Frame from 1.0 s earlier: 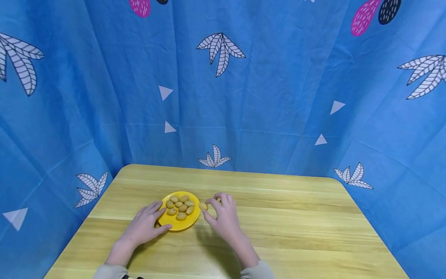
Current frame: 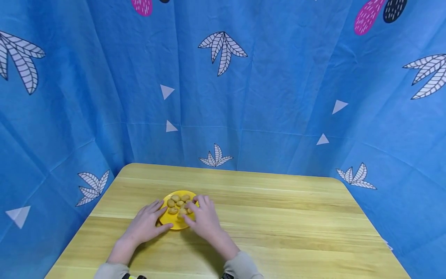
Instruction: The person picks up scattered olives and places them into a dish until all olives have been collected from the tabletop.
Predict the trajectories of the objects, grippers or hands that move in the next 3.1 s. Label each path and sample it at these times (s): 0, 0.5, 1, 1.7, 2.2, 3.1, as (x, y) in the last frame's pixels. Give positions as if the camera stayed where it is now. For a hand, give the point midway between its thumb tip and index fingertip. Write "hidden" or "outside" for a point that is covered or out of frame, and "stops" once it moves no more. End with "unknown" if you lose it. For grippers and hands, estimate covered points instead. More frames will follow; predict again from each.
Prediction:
yellow-brown olive: (183, 212) (176, 214) (172, 215) stops
right hand: (186, 210) (179, 212) (176, 213) (177, 214) (183, 208) (212, 188)

